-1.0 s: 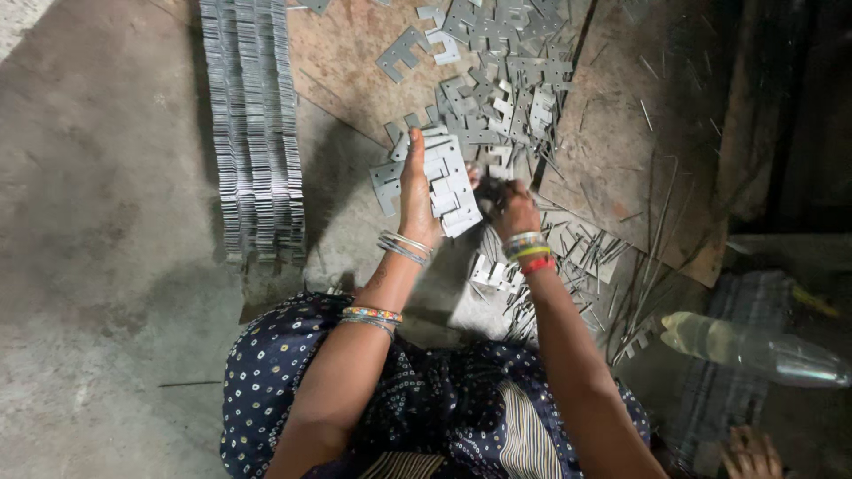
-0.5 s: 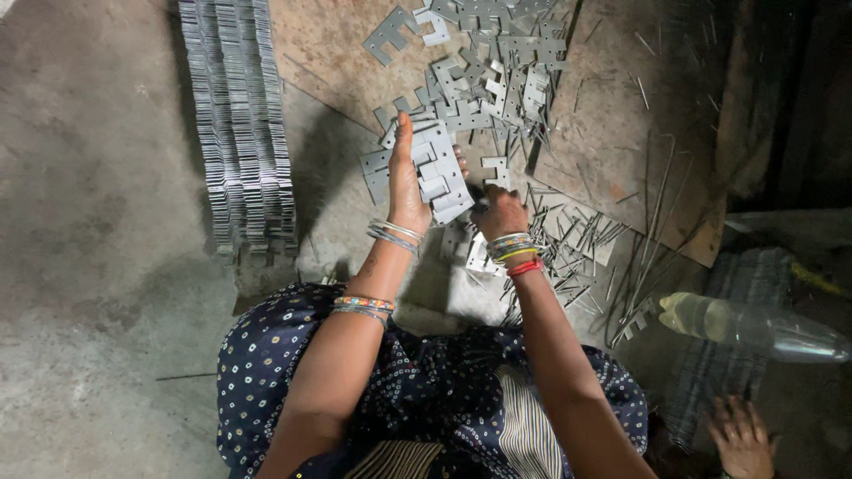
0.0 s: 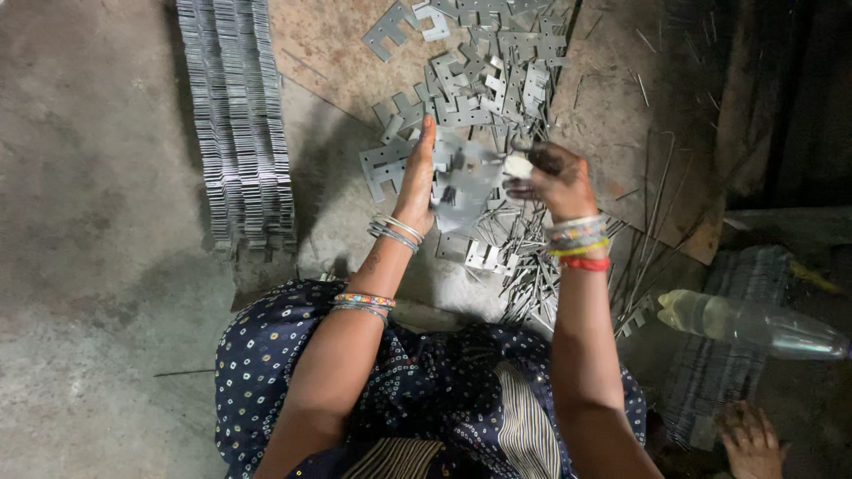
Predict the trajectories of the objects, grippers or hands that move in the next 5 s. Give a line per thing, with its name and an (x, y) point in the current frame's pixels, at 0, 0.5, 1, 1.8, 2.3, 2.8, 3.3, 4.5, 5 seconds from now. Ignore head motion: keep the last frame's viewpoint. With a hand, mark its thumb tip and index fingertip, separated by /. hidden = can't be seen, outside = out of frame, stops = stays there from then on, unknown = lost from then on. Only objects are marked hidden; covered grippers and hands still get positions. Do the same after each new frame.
stack of metal hinge plates: (455, 180) (452, 173) (437, 178) (401, 210) (420, 212) (410, 201) (412, 207) (405, 200) (415, 207)
left hand: (428, 120)/(446, 129) (433, 121)/(460, 138) (405, 120)/(446, 139) (381, 161)/(401, 169) (389, 151)/(425, 166) (378, 147)/(424, 169) (373, 150)/(429, 174) (347, 151)/(418, 164) (389, 153)/(419, 156)
right hand: (525, 171)/(523, 158) (512, 178)/(515, 162) (456, 243)/(479, 224) (496, 259)/(509, 224) (466, 202)/(476, 175) (491, 205)/(491, 194) (474, 256)/(481, 231) (475, 278)/(498, 260) (501, 215)/(491, 195)

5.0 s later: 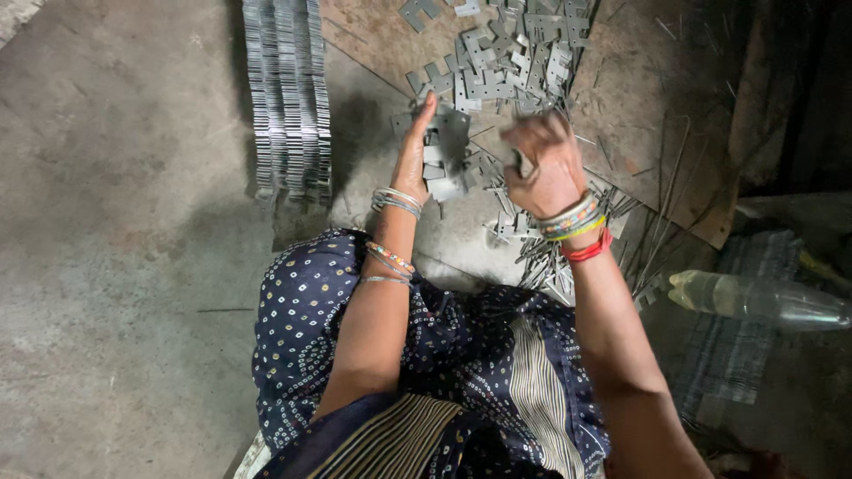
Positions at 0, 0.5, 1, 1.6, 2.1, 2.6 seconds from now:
stack of metal hinge plates: (443, 153) (442, 136) (425, 135) (390, 113) (394, 114) (420, 121)
notched metal hinge plate: hidden hidden hidden (430, 113) (448, 159) (486, 177)
left hand: (423, 97)/(448, 106) (406, 85)/(447, 103) (409, 85)/(428, 98) (367, 79)/(381, 77) (355, 75)/(377, 77) (372, 81)/(420, 88)
right hand: (523, 162)/(515, 142) (480, 190)/(473, 160) (520, 181)/(519, 166) (419, 151)/(428, 109) (451, 180)/(441, 151) (513, 200)/(505, 177)

